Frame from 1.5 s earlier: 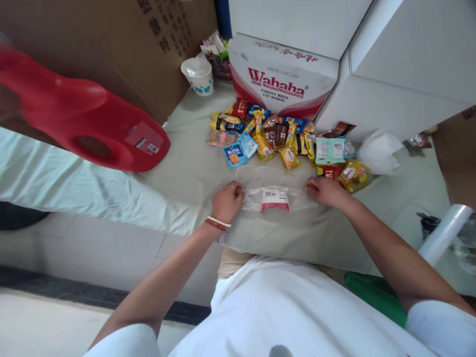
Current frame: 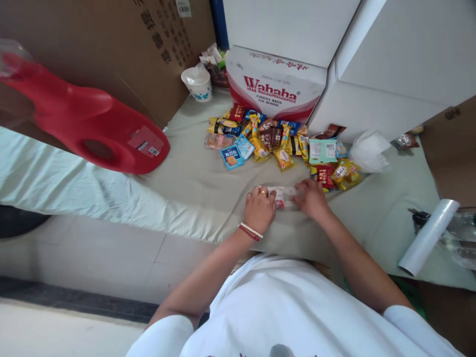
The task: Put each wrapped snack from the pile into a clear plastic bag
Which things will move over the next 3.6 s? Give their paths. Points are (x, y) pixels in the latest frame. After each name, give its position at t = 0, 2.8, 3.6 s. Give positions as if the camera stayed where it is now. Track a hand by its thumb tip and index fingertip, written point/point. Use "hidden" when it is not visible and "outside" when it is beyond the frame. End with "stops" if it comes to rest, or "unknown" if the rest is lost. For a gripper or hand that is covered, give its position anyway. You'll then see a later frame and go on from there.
white paper cup with teal print: (199, 85) (243, 135) (277, 187)
crumpled white wad: (196, 74) (243, 128) (302, 157)
left hand: (275, 201)/(276, 194) (239, 162)/(240, 166) (257, 206)/(269, 192)

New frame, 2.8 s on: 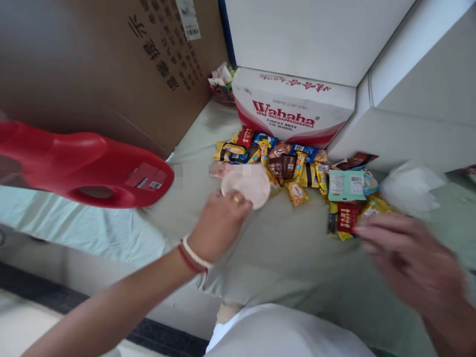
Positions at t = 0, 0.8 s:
white paper cup with teal print: (246, 186) (288, 267)
crumpled white wad: (245, 182) (327, 257)
left hand: (243, 206)/(245, 209) (264, 262)/(278, 249)

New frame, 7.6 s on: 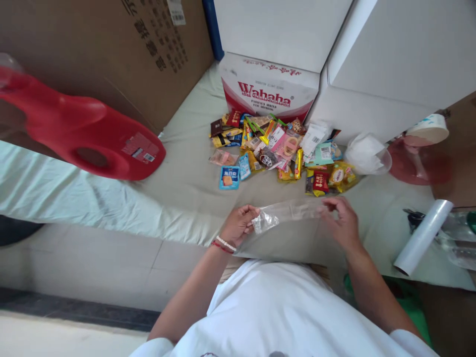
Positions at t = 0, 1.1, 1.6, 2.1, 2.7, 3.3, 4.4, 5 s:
clear plastic bag: (286, 214) (265, 220) (249, 217) (268, 208) (273, 204) (274, 210) (274, 209) (280, 210)
translucent red plastic dish: (416, 162) (414, 161) (411, 154) (407, 145) stops
left hand: (262, 209)/(255, 214) (261, 206)/(256, 215) (253, 219)/(243, 210) (269, 213)/(258, 203) (272, 206)/(264, 197) (257, 207)/(247, 201) (266, 226)/(264, 235) (270, 209)/(267, 213)
right hand: (314, 209)/(317, 203) (387, 183)/(409, 172) unknown

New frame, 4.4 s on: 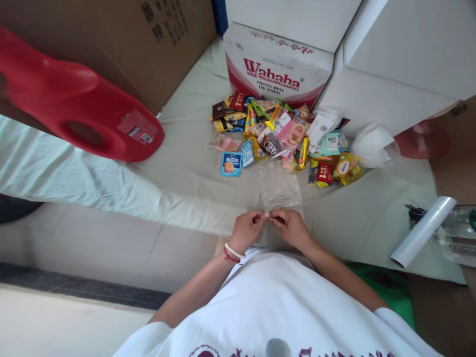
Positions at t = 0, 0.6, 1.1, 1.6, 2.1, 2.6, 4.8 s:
clear plastic bag: (277, 198) (283, 199) (272, 205) (284, 213) (283, 215) (265, 209) (265, 209)
left hand: (268, 214)/(265, 224) (273, 198)/(270, 202) (248, 200)/(250, 208) (281, 240)/(295, 239) (255, 221)/(260, 218) (274, 214)/(275, 196) (241, 212)/(245, 205)
right hand: (270, 219)/(268, 222) (277, 218)/(279, 221) (290, 198)/(291, 202) (287, 190)/(286, 192) (287, 182)/(295, 195) (302, 171)/(299, 168) (221, 139)/(225, 141)

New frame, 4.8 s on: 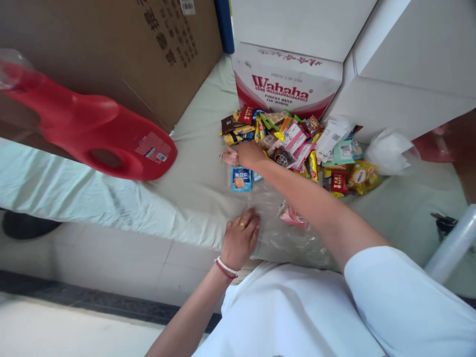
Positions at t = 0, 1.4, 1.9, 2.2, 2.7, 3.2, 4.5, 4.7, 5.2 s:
clear plastic bag: (286, 228) (286, 228) (286, 228) (286, 228) (286, 228) (294, 230) (282, 214) (283, 218) (294, 217)
clear-wrapped pinkish orange snack: (232, 157) (287, 218) (288, 216) (306, 212) (286, 216) (288, 219) (277, 215) (274, 220) (277, 214)
right hand: (233, 154)/(236, 155) (292, 228)/(288, 211) (292, 223)/(291, 209) (311, 221)/(305, 207) (295, 236)/(289, 208) (329, 245)/(326, 248) (288, 223)/(283, 220) (286, 227)/(278, 223) (287, 228)/(270, 224)

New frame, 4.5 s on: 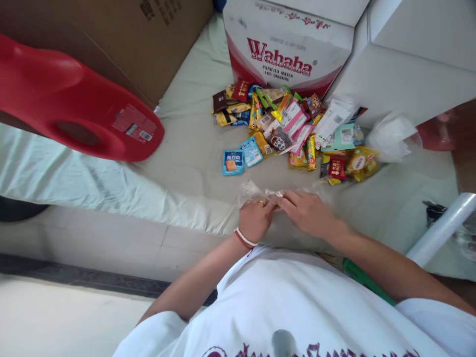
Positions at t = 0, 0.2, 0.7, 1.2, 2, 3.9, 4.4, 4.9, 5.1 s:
clear plastic bag: (277, 199) (277, 203) (282, 200) (294, 199) (289, 200) hidden hidden hidden hidden
clear-wrapped pinkish orange snack: (272, 200) (269, 205) (272, 199) (283, 198) (282, 199) hidden hidden hidden hidden
left hand: (273, 206)/(274, 204) (258, 209)/(261, 208) (266, 202)/(265, 205) (286, 207)/(289, 197) (283, 211)/(289, 200) (256, 221)/(263, 216) (256, 220)/(264, 215) (259, 218)/(264, 216) (297, 219)/(294, 206)
right hand: (283, 208)/(278, 206) (280, 212)/(272, 209) (282, 213)/(264, 209) (315, 186)/(306, 183) (312, 200)/(310, 200) unknown

